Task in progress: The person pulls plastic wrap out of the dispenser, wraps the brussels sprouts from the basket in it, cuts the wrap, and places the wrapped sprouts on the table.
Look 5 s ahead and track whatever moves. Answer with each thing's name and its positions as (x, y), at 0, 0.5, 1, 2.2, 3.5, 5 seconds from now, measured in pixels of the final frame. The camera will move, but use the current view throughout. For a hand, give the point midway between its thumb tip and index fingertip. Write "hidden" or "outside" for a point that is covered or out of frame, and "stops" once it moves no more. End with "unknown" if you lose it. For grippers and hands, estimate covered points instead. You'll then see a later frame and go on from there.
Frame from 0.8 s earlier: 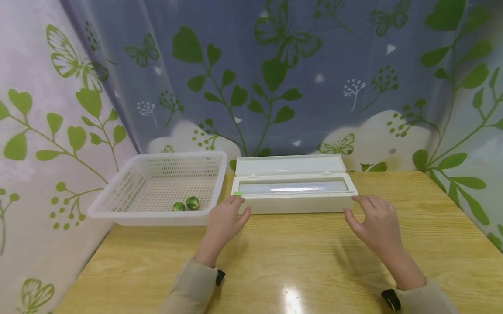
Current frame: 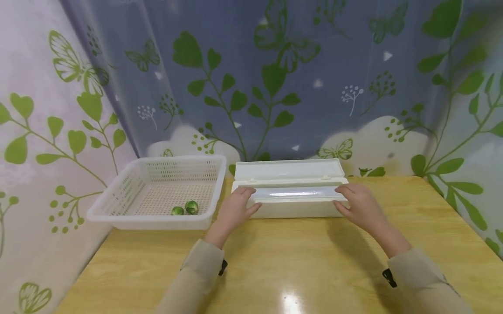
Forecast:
left hand: (258, 197) (260, 200) (257, 199) (256, 190) (249, 186) (245, 177)
right hand: (330, 196) (324, 196) (325, 198) (324, 191) (326, 184) (334, 175)

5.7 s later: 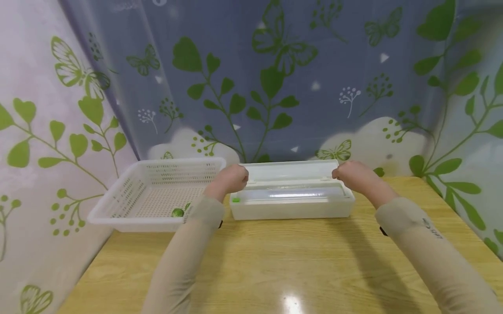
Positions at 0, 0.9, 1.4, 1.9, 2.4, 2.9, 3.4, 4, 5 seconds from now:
clear plastic wrap sheet: (291, 181) (291, 179) (292, 177) (292, 176) (291, 173) (292, 167) (291, 162) (293, 156) (299, 171)
right hand: (332, 179) (336, 175) (338, 171) (341, 165) (343, 156) (347, 149) (350, 140) (357, 126) (368, 154)

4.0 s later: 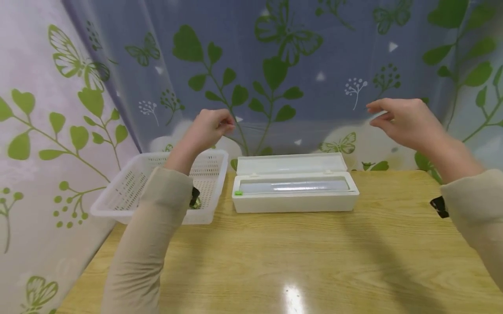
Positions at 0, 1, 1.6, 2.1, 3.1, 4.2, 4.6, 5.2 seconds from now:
clear plastic wrap sheet: (297, 150) (303, 165) (306, 194) (306, 220) (305, 228) (300, 241) stops
left hand: (235, 129) (242, 159) (244, 212) (250, 253) (245, 265) (242, 268) stops
right hand: (364, 119) (375, 148) (383, 186) (380, 222) (378, 245) (359, 277) (358, 277) (351, 273)

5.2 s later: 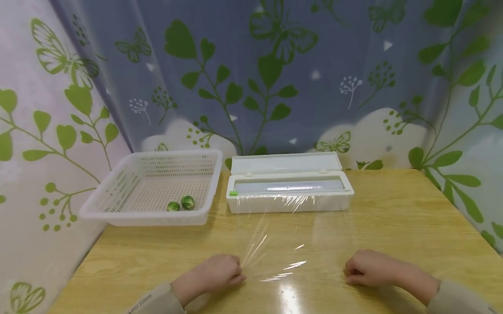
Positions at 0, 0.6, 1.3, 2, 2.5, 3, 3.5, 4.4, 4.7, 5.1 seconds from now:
left hand: (239, 273) (237, 275) (239, 275) (238, 275) (235, 273) (231, 238) (226, 203) (180, 193) stops

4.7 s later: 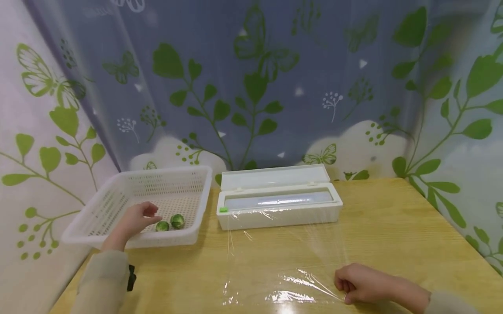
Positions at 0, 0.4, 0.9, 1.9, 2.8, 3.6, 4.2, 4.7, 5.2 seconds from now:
green brussels sprout: (162, 227) (162, 227) (162, 227) (163, 225) (183, 183) (240, 221) (273, 261) (286, 269) (284, 268)

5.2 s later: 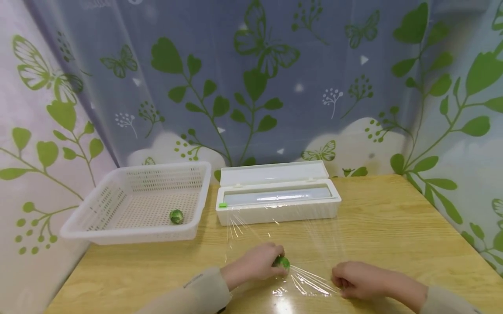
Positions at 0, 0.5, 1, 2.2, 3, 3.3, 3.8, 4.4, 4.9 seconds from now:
clear plastic wrap sheet: (284, 249) (284, 251) (285, 252) (283, 243) (279, 237) stops
green brussels sprout: (283, 263) (281, 263) (281, 263) (281, 263) (277, 249) stops
left hand: (283, 261) (269, 263) (248, 289) (243, 252) (236, 239) (235, 240) (234, 245) stops
right hand: (337, 285) (338, 293) (335, 284) (330, 247) (319, 233) (319, 231) (320, 238) (317, 243) (319, 244)

